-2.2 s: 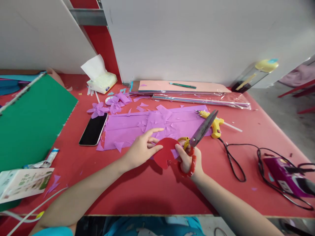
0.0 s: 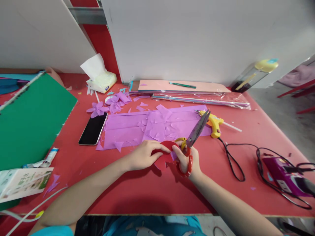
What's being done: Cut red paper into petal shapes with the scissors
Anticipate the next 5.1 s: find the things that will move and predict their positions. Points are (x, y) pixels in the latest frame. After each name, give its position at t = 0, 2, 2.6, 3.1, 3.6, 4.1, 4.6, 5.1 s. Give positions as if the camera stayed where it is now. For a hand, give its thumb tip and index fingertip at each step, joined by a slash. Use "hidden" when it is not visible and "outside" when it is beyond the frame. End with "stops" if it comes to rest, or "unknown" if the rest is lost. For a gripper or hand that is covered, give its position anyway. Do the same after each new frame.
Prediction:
scissors with red and yellow handles: (190, 143) (160, 138) (161, 137) (186, 129) (179, 130) (173, 131) (162, 136) (162, 137)
red paper cutout: (165, 154) (139, 121) (140, 121) (153, 135) (153, 137) (142, 127) (135, 119) (141, 124)
left hand: (162, 152)/(171, 153) (143, 128)/(143, 113) (142, 129)/(143, 114) (152, 142)/(160, 131) (153, 143)/(159, 140) (144, 132)/(148, 125) (139, 127)/(142, 116) (144, 130)/(145, 120)
right hand: (173, 145)/(174, 149) (157, 150)/(148, 146) (164, 148)/(150, 147) (161, 137)/(164, 131) unknown

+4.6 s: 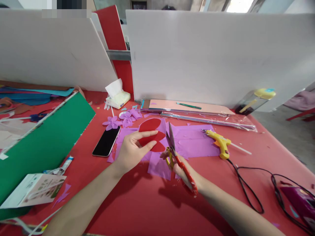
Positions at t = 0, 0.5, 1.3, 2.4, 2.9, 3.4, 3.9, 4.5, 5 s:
left hand: (154, 141)/(157, 132) (159, 144)/(160, 136) (158, 144)/(160, 133) (156, 143)/(157, 138) (157, 143)/(159, 135) (157, 143)/(159, 135) (157, 142)/(158, 135) (153, 143)/(156, 135) (155, 144)/(158, 137)
right hand: (170, 165)/(163, 158) (171, 166)/(163, 160) (182, 163)/(165, 164) (175, 159)/(165, 160) (171, 159)/(164, 162) (168, 160)/(163, 165) (176, 157)/(167, 166) (178, 160)/(171, 169) (176, 159)/(167, 163)

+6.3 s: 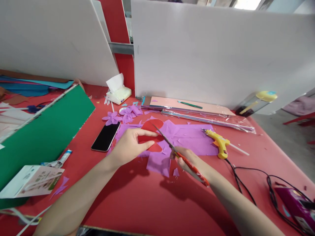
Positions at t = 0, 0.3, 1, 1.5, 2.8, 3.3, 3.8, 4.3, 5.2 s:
scissors with red and yellow handles: (175, 150) (175, 151) (178, 141) (178, 143) (176, 148) (177, 149) (177, 150) (178, 151) (179, 153)
red paper cutout: (151, 134) (151, 135) (149, 133) (160, 154) (157, 157) (157, 159) stops
left hand: (154, 143)/(159, 136) (154, 143)/(159, 136) (154, 137)/(155, 131) (161, 159)/(163, 155) (153, 148)/(153, 150) (154, 151)/(154, 153) (155, 152)/(155, 154) (155, 152)/(155, 154) (159, 156)/(161, 152)
right hand: (175, 160)/(175, 163) (174, 159)/(180, 162) (175, 139)/(172, 149) (166, 145)/(169, 144) (164, 156)/(169, 152) (164, 148)/(167, 150) (165, 147)/(167, 149) (165, 149)/(168, 151) (166, 148)/(169, 151)

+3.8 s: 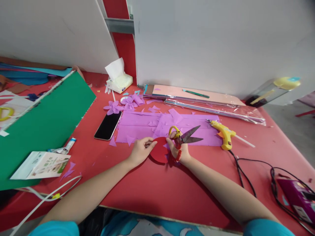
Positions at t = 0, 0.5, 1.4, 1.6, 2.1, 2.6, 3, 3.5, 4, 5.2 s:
scissors with red and yellow handles: (179, 140) (180, 142) (181, 143) (181, 142) (181, 142) (182, 138) (181, 136) (176, 136) (180, 152) (180, 157)
red paper cutout: (159, 149) (159, 150) (160, 149) (159, 148) (160, 147) (158, 142) (154, 135) (149, 131) (150, 119) (158, 134)
left hand: (157, 142)/(156, 144) (157, 142)/(156, 144) (161, 146)/(162, 142) (159, 144)/(159, 138) (158, 145)/(164, 148) (162, 148)/(162, 140) (155, 144)/(156, 132) (150, 138)/(153, 126) (143, 128)/(157, 112) (151, 140)/(169, 123)
right hand: (167, 138)/(169, 139) (167, 139)/(169, 141) (168, 139)/(171, 142) (168, 139)/(171, 141) (168, 138)/(172, 140) (169, 137)/(171, 137) (168, 138)/(168, 138) (168, 144)/(171, 141) (181, 166)/(175, 158) (189, 166)/(173, 168)

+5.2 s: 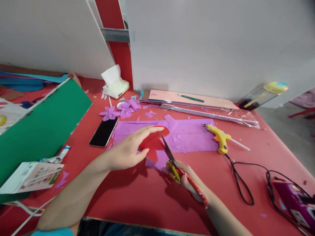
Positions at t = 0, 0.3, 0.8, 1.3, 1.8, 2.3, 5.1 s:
red paper cutout: (153, 142) (153, 142) (153, 142) (154, 142) (154, 143) (154, 143) (158, 148)
left hand: (146, 148)/(163, 130) (147, 148)/(164, 130) (147, 148)/(163, 129) (148, 148)/(162, 128) (147, 148)/(163, 128) (148, 149)/(164, 129) (149, 154)/(168, 131)
right hand: (184, 174)/(169, 176) (183, 176)/(168, 176) (184, 176)/(168, 177) (184, 175)/(172, 179) (183, 176)/(176, 182) (183, 176)/(170, 180) (184, 180)/(176, 187)

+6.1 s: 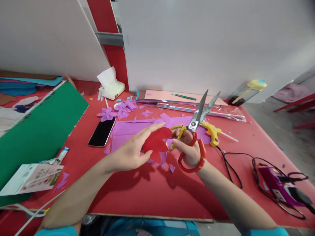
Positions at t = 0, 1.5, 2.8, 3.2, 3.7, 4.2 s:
scissors with red and yellow handles: hidden (189, 130) (180, 148) (178, 150) (184, 138) (187, 132)
red paper cutout: (157, 142) (158, 133) (158, 141) (160, 150) (160, 149) (160, 146)
left hand: (150, 150)/(164, 124) (152, 130)/(150, 128) (145, 132)/(150, 125) (148, 137)/(155, 134) (150, 138)/(159, 134) (153, 138)/(157, 129)

